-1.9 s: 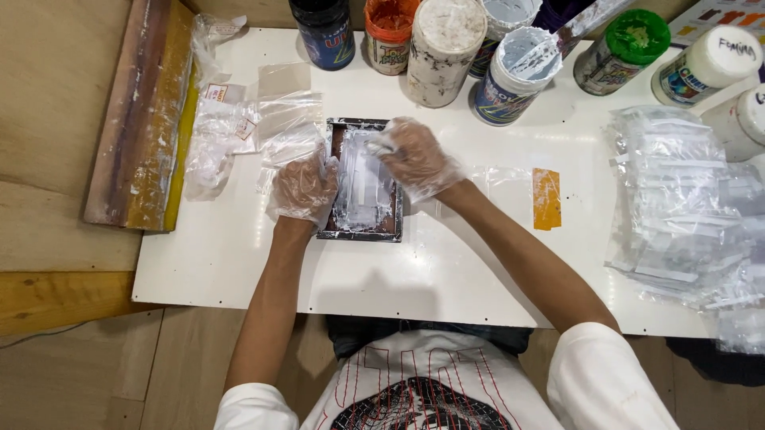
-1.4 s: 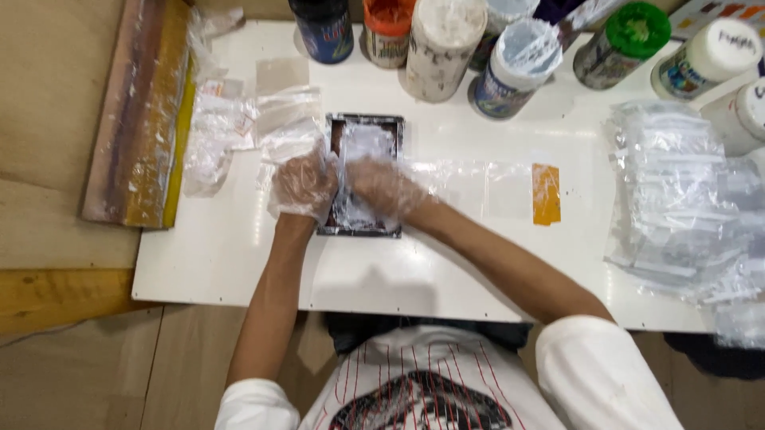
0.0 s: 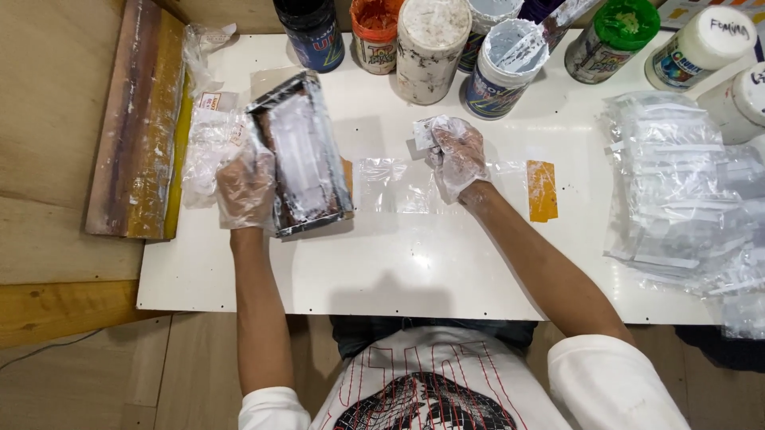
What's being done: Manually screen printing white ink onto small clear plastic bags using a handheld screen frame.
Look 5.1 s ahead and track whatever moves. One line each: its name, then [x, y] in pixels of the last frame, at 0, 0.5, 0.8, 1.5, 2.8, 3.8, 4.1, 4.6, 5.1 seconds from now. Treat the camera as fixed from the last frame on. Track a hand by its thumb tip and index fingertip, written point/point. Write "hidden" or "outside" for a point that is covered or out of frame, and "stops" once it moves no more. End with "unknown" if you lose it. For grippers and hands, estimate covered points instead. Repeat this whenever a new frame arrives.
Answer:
small black screen printing frame: [300, 154] [279, 146] [270, 144] [292, 147] [337, 153] [383, 188] stops
small ink-covered squeegee card: [428, 133] [428, 133] [425, 131] [384, 147] [441, 132] [419, 143] [417, 149] [390, 154] [384, 158]
left hand: [265, 154]/[262, 165] [245, 156]/[246, 166] [244, 150]/[240, 146] [262, 156]/[261, 173] [302, 151]/[292, 151] [359, 175]/[348, 168] [357, 176]/[346, 171] stops
right hand: [432, 129]/[435, 130] [432, 130]/[435, 130] [429, 123]/[429, 130] [392, 140]/[393, 140] [445, 125]/[448, 125] [428, 146]/[443, 138] [411, 139]/[423, 142] [394, 157]/[394, 156] [373, 164]/[374, 177]

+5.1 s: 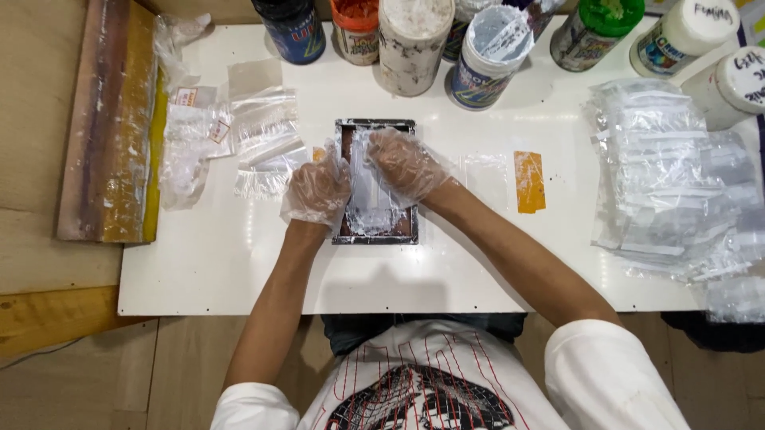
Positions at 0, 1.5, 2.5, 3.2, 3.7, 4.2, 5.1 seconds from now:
small black screen printing frame: [375, 182] [375, 180] [376, 183] [375, 176] [373, 183] [373, 181] [292, 143]
small ink-covered squeegee card: [374, 150] [382, 217] [369, 163] [379, 211] [445, 127] [454, 125] [453, 124]
left hand: [349, 165]/[337, 169] [342, 164]/[334, 168] [347, 165]/[339, 158] [343, 160]/[335, 165] [344, 167]/[333, 177] [344, 165]/[334, 169] [277, 152]/[269, 165]
right hand: [363, 158]/[364, 170] [384, 225]/[377, 223] [365, 169]/[370, 173] [382, 201]/[379, 209] [451, 123]/[450, 124] [463, 118]/[456, 123] [456, 109]/[459, 113]

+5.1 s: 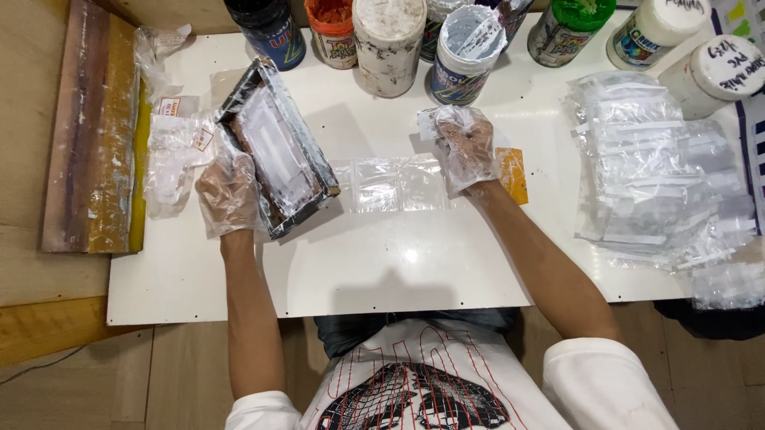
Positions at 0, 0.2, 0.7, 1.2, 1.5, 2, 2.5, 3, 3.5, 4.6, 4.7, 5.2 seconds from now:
small black screen printing frame: [276, 147] [307, 154] [401, 176] [402, 181] [403, 182] [403, 180] [402, 182] [403, 184] [399, 182] [402, 183] [402, 183] [347, 149]
small ink-covered squeegee card: [432, 123] [439, 124] [452, 122] [430, 134] [423, 146] [414, 187] [395, 146] [398, 159] [400, 202] [452, 135] [452, 136] [461, 129]
left hand: [261, 157]/[254, 170] [276, 156]/[268, 167] [354, 158]/[341, 149] [369, 168]/[357, 154] [371, 168]/[359, 154] [371, 171]/[357, 153] [369, 172]/[356, 152] [371, 175]/[359, 162] [370, 174]/[355, 152] [372, 183]/[359, 186] [371, 185]/[359, 188] [329, 166]/[319, 168]
right hand: [434, 107]/[437, 112] [439, 110]/[450, 109] [449, 123]/[461, 124] [429, 136]/[441, 136] [409, 141]/[420, 144] [407, 183]/[415, 188] [394, 146]/[402, 141] [403, 168]/[395, 157] [400, 202]/[399, 202] [461, 132]/[469, 132] [462, 132]/[476, 127] [471, 123]/[470, 128]

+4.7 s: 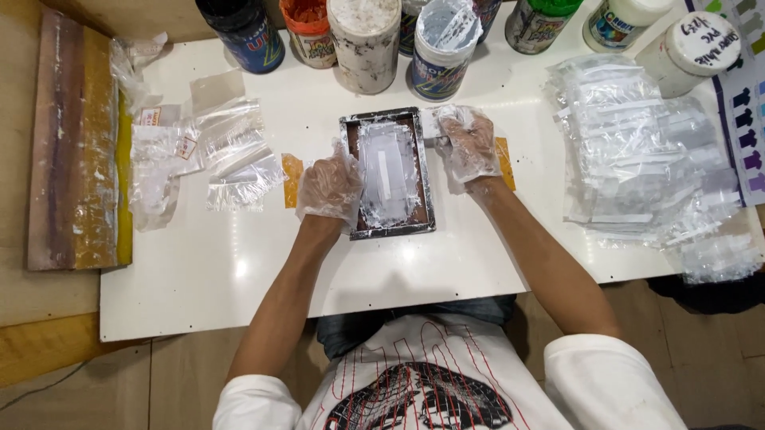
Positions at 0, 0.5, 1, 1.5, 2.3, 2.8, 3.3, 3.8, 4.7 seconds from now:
small black screen printing frame: [387, 172] [330, 142] [290, 127] [356, 145] [406, 152] [422, 169] [435, 170] stops
small ink-covered squeegee card: [434, 122] [443, 113] [451, 109] [468, 106] [498, 95] [497, 94] [467, 110] [458, 115] [438, 150]
left hand: [357, 176]/[344, 181] [313, 160]/[303, 163] [273, 148]/[269, 157] [309, 139]/[314, 154] [363, 143]/[361, 154] [365, 163]/[369, 172] [393, 168]/[393, 177] [394, 172]/[392, 173] [405, 158]/[390, 144]
right hand: [443, 117]/[458, 111] [452, 107]/[451, 112] [462, 103]/[462, 105] [479, 96]/[477, 98] [513, 98]/[510, 98] [514, 88]/[516, 105] [479, 99]/[486, 109] [472, 100]/[475, 106] [451, 149]/[452, 156]

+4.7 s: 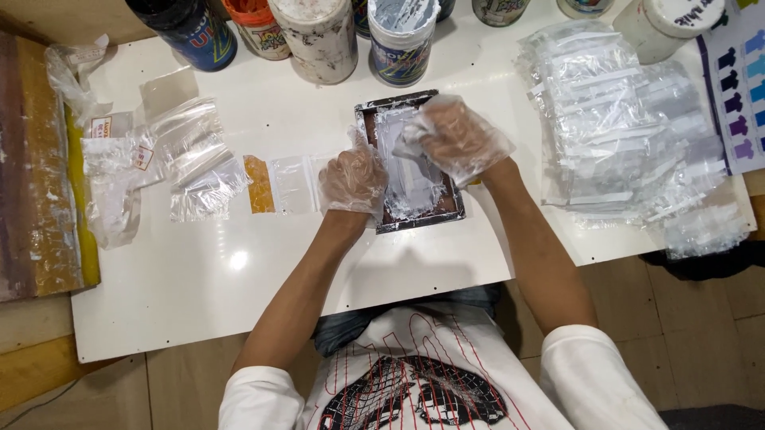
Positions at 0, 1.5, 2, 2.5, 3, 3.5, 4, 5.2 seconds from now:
small ink-covered squeegee card: [409, 139] [398, 149] [408, 184] [415, 172] [398, 134] [396, 151] [401, 174] [419, 152]
left hand: [374, 151]/[359, 136] [371, 159]/[361, 148] [374, 159]/[367, 153] [371, 156]/[366, 164] [372, 159]/[360, 139] [370, 156]/[356, 138] [371, 153]/[358, 136] [374, 160]/[365, 151]
right hand: [422, 136]/[424, 144] [411, 136]/[416, 139] [412, 188]/[414, 191] [417, 181]/[424, 189] [403, 146]/[397, 132] [392, 154]/[388, 145] [394, 190]/[394, 187] [418, 151]/[426, 157]

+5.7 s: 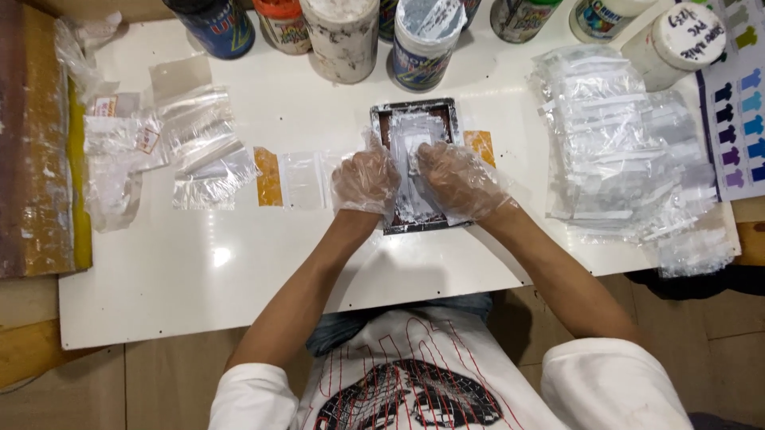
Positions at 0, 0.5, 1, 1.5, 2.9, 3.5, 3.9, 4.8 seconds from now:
small ink-covered squeegee card: [417, 161] [433, 206] [440, 132] [443, 126] hidden hidden hidden [452, 123]
left hand: [384, 159]/[375, 144] [388, 160]/[377, 155] [389, 160]/[377, 168] [373, 155]/[364, 158] [447, 192]/[443, 161] [442, 194]/[446, 182] [441, 200]/[450, 191] [352, 154]/[351, 115]
right hand: [436, 162]/[442, 147] [431, 210]/[437, 214] [446, 132]/[450, 135] [447, 126]/[465, 124] [543, 125]/[459, 56] [470, 98]/[429, 73] [482, 96]/[449, 72] [447, 157]/[484, 155]

